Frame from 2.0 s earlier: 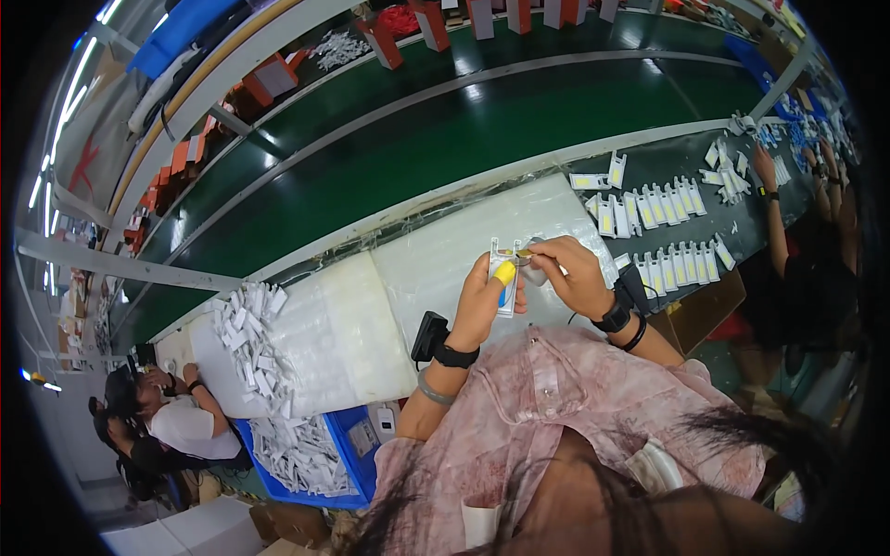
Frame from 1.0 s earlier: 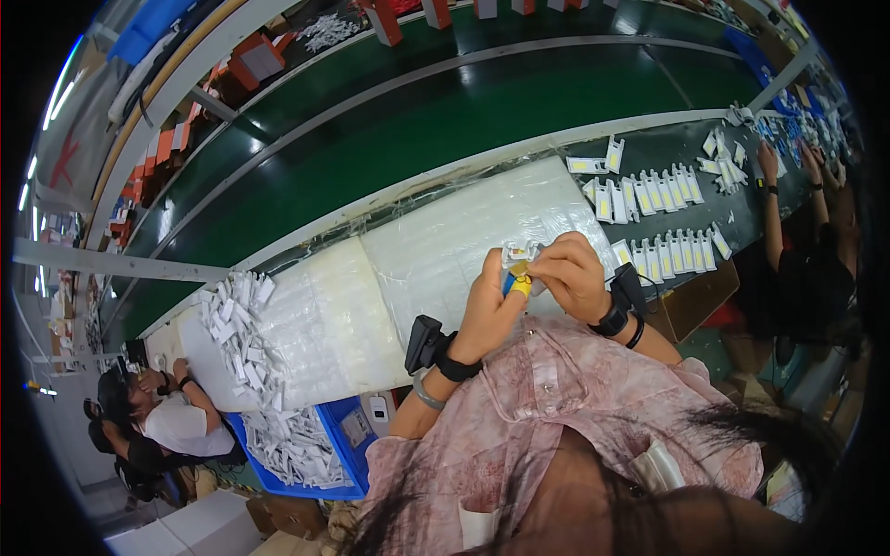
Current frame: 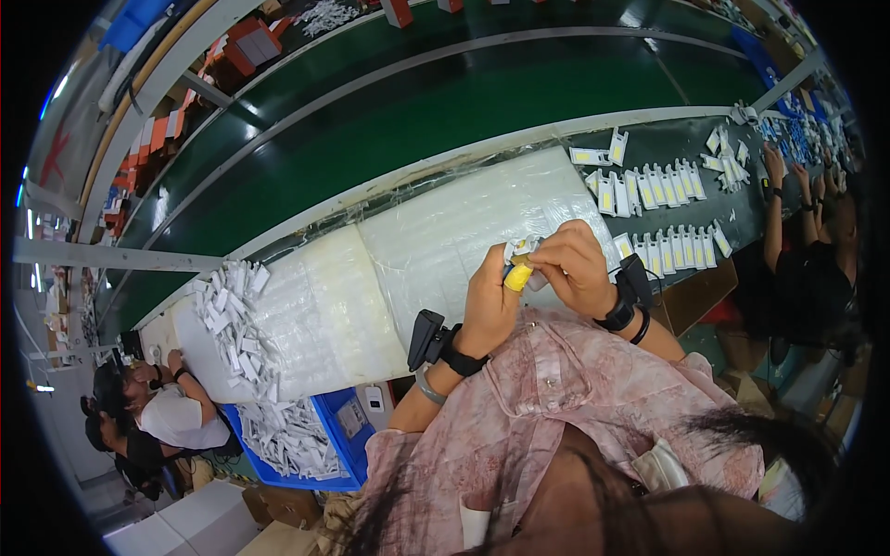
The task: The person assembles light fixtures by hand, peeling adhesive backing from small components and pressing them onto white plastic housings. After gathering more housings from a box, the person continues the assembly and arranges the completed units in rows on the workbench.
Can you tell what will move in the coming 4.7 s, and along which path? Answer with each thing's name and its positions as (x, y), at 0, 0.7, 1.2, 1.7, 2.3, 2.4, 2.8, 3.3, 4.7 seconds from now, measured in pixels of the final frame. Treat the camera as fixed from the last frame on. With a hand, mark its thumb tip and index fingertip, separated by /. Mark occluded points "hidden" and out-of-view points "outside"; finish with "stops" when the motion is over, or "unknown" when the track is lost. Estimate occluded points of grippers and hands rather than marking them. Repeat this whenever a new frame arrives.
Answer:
white housing with blue battery: (519, 264) (500, 267) (280, 298) (210, 361) hidden hidden hidden hidden hidden
left hand: (519, 265)/(520, 255) (490, 251)/(503, 257) (261, 291)/(272, 283) (249, 309)/(243, 309) (291, 285)/(279, 273) (363, 270)/(356, 254) (609, 251)/(617, 241) (612, 249)/(614, 245) (638, 285)/(635, 256)
right hand: (537, 263)/(536, 255) (532, 256)/(531, 242) (550, 281)/(548, 272) (551, 305)/(553, 299) (625, 284)/(623, 273) (641, 280)/(642, 264) (638, 287)/(638, 265) (641, 289)/(638, 266) (702, 265)/(711, 246)

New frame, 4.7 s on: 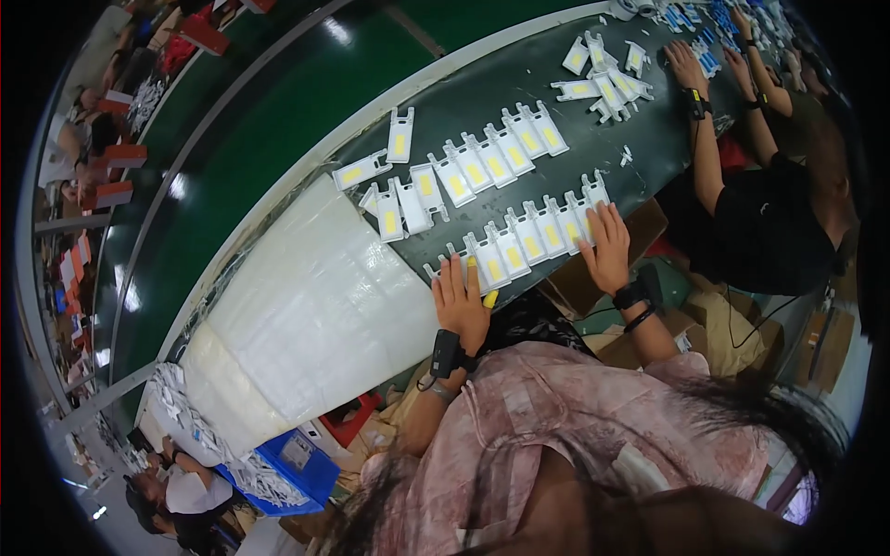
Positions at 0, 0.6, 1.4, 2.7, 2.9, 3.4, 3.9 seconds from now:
white housing with yellow LED: (388, 214) (393, 212) (405, 203) (404, 194) (379, 210) (433, 261) (432, 261)
white housing with yellow LED: (371, 202) (371, 202) (371, 202) (371, 202) (371, 202) (392, 218) (379, 207)
white housing with yellow LED: (412, 206) (419, 209) (444, 211) (440, 198) stops
white housing with yellow LED: (427, 188) (501, 155) (581, 125) (573, 129) stops
left hand: (488, 293)/(469, 263) (401, 236)/(376, 214) (435, 231)/(415, 206) (406, 218)/(389, 196) (378, 231)/(363, 216) (395, 224)/(392, 209) (406, 229)/(410, 208)
right hand: (585, 240)/(595, 210) (454, 191)/(428, 179) (587, 129)/(589, 130) (569, 143)/(562, 124) (508, 162)/(499, 141) (453, 220)/(455, 225) (440, 250)/(434, 229)

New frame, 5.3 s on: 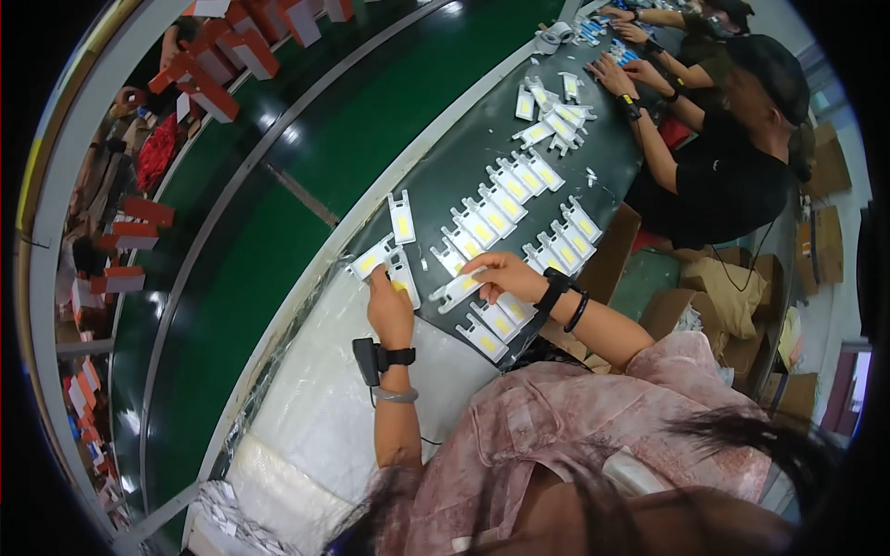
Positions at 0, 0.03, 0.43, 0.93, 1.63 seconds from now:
white housing with yellow LED: (370, 260) (370, 260) (370, 260) (370, 260) (388, 248)
white housing with yellow LED: (402, 218) (402, 218) (402, 218) (402, 218) (415, 206)
white housing with yellow LED: (459, 289) (461, 286) (439, 270) (443, 278) (446, 280)
white housing with yellow LED: (402, 277) (405, 282) (419, 295) (428, 297) (427, 296)
left hand: (400, 285)/(397, 268) (400, 289)/(394, 270) (417, 303)/(394, 291) (432, 314)/(425, 294) (377, 263)/(373, 251)
right hand: (475, 278)/(465, 274) (479, 274)/(467, 271) (457, 293)/(450, 275) (468, 306)/(453, 301) (439, 226)/(435, 222)

